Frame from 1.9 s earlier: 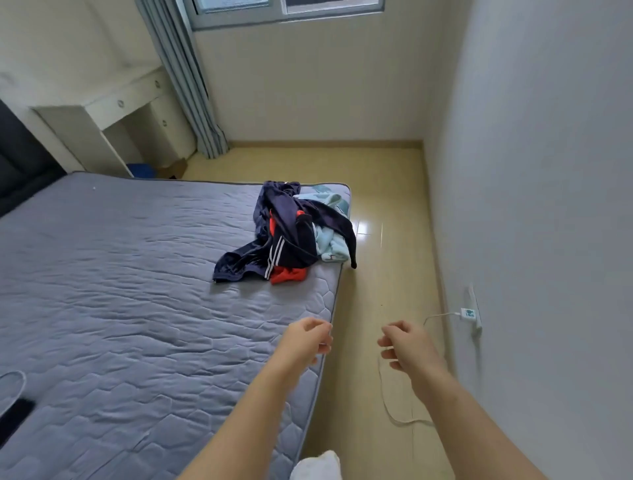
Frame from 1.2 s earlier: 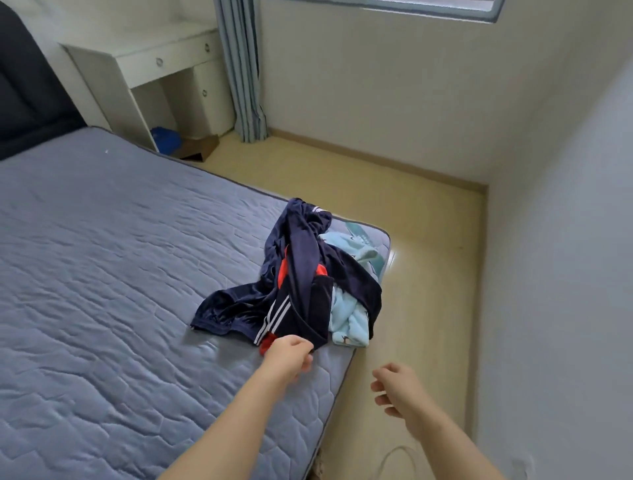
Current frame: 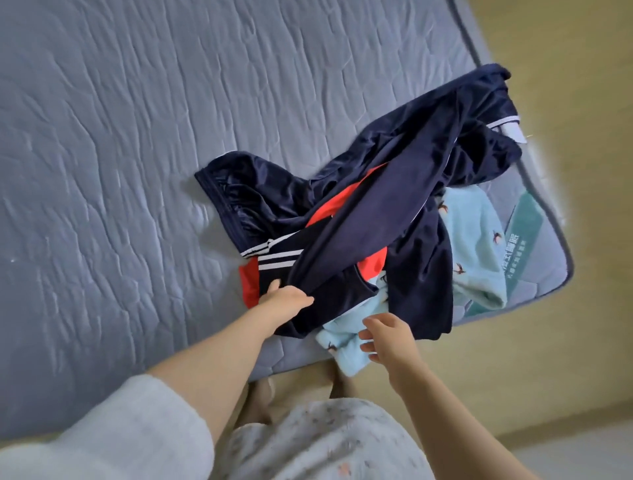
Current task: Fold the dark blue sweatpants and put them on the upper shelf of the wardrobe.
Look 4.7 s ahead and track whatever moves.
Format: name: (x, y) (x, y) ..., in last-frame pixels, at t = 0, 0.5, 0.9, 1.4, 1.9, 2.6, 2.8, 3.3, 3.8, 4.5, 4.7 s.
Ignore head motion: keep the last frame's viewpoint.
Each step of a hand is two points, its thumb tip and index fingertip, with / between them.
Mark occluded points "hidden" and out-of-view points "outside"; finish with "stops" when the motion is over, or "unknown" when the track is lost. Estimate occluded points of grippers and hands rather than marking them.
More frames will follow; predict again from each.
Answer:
dark blue sweatpants with white side stripes: (361, 233) (341, 222) (182, 252) (9, 321) (29, 316) (66, 291) (47, 304) (20, 329) (78, 318) (56, 300) (55, 294)
left hand: (312, 294)/(306, 293) (229, 263)/(224, 245) outside outside unknown
right hand: (368, 323)/(361, 323) (301, 303)/(292, 309) (81, 334)/(54, 345) outside outside outside outside outside outside outside outside

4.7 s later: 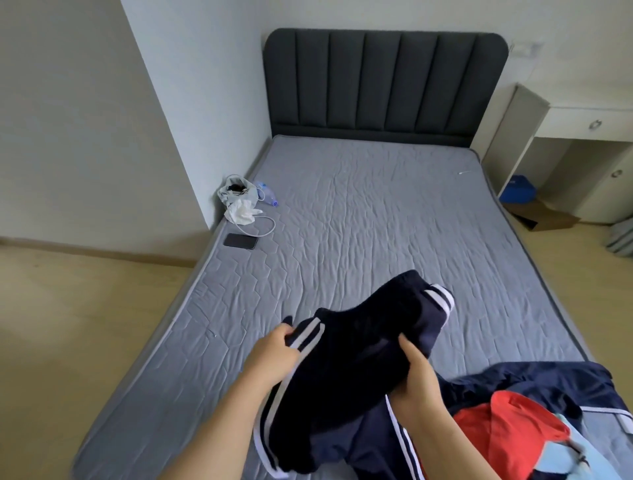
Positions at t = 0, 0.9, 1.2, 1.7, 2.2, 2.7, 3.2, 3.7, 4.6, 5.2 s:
dark blue sweatpants with white side stripes: (346, 381) (336, 417) (325, 404) (321, 277) (339, 51) (306, 172) (322, 225) (338, 245) (333, 229) (337, 208)
left hand: (296, 347)/(300, 328) (339, 345)/(345, 335) (331, 330)/(329, 319) (325, 156)/(326, 141) outside (295, 80)/(296, 57) (281, 145)/(287, 118) (316, 149)/(292, 162) (352, 70)/(335, 91) (328, 111)/(329, 21)
right hand: (390, 334)/(379, 329) (370, 353)/(354, 300) (357, 334)/(347, 295) (336, 180)/(367, 161) outside (339, 32)/(391, 43) (372, 121)/(400, 90) (370, 157)/(379, 168) (348, 91)/(349, 93) (370, 68)/(375, 69)

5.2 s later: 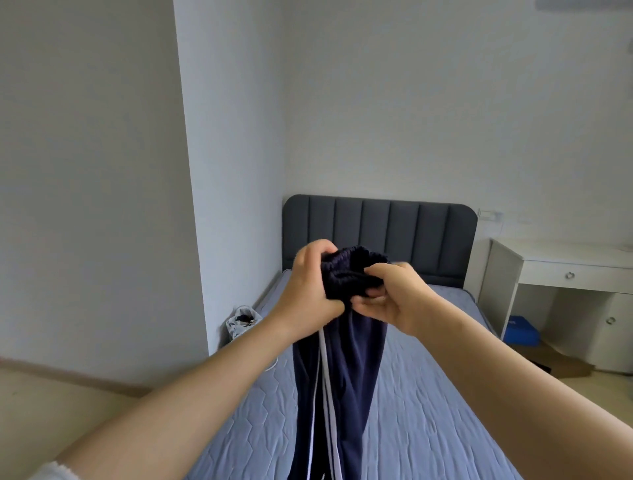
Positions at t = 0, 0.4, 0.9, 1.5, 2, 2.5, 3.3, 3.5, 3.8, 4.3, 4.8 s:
dark blue sweatpants with white side stripes: (341, 366) (321, 346) (320, 321) (311, 274) (299, 289) (255, 234) outside outside outside outside outside
left hand: (335, 295)/(337, 249) (297, 266)/(293, 218) (282, 211)/(293, 206) (244, 135)/(266, 155) (252, 173)/(261, 174) (196, 114)/(207, 112) outside outside outside outside outside
right hand: (363, 270)/(366, 266) (343, 282)/(356, 262) (331, 235)/(329, 224) (362, 137)/(345, 152) (341, 178)/(335, 183) (317, 132)/(304, 129) outside outside outside outside outside

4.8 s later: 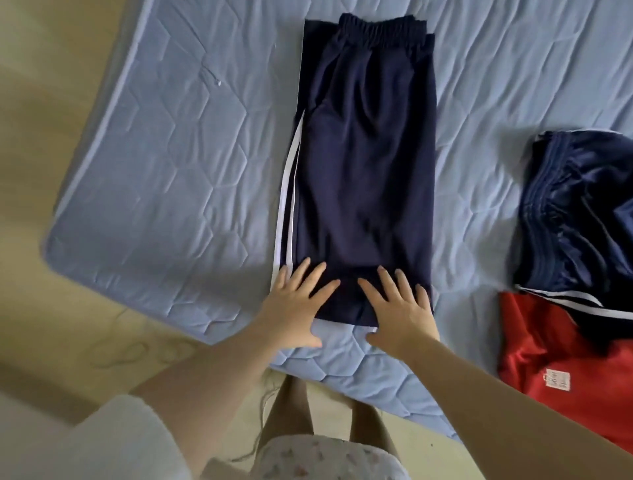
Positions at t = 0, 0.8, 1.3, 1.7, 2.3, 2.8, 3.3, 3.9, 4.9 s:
dark blue sweatpants with white side stripes: (361, 178) (359, 241) (353, 386) (364, 307) (358, 250) (364, 251) (351, 260) outside hidden
left hand: (318, 333)/(337, 272) (288, 350)/(305, 336) (283, 448)/(267, 465) (315, 241)/(313, 243) (302, 272)/(290, 262) (316, 235)/(291, 234) (303, 234)/(300, 237) unknown
right hand: (363, 325)/(359, 269) (392, 366)/(362, 346) (394, 471)/(381, 460) (431, 262)/(443, 270) (397, 275)/(413, 268) (408, 244)/(410, 257) (405, 241)/(405, 263) unknown

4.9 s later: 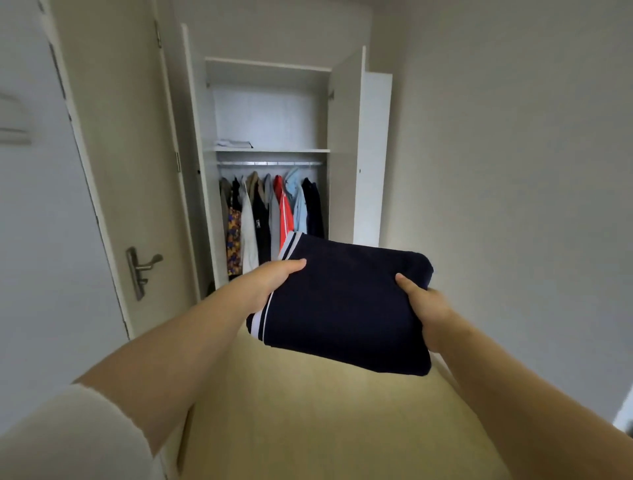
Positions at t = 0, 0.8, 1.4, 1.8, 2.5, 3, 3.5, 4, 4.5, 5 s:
dark blue sweatpants with white side stripes: (341, 305) (300, 231) (280, 205) (265, 185) (266, 156) (248, 137) (235, 134) (237, 141) stops
left hand: (309, 264)/(308, 276) (281, 208)/(280, 216) (264, 187)/(263, 195) (252, 169)/(251, 176) (254, 144)/(254, 148) (237, 124)/(234, 129) (225, 122)/(215, 121) (224, 137)/(215, 133) (222, 138)/(220, 137) (231, 137)/(231, 140)
right hand: (393, 274)/(393, 287) (327, 213)/(329, 222) (298, 190)/(301, 196) (281, 172)/(284, 178) (277, 147)/(277, 151) (259, 128)/(260, 132) (246, 126)/(245, 129) (244, 134)/(245, 138) (246, 135)/(246, 137) (247, 136)/(247, 132)

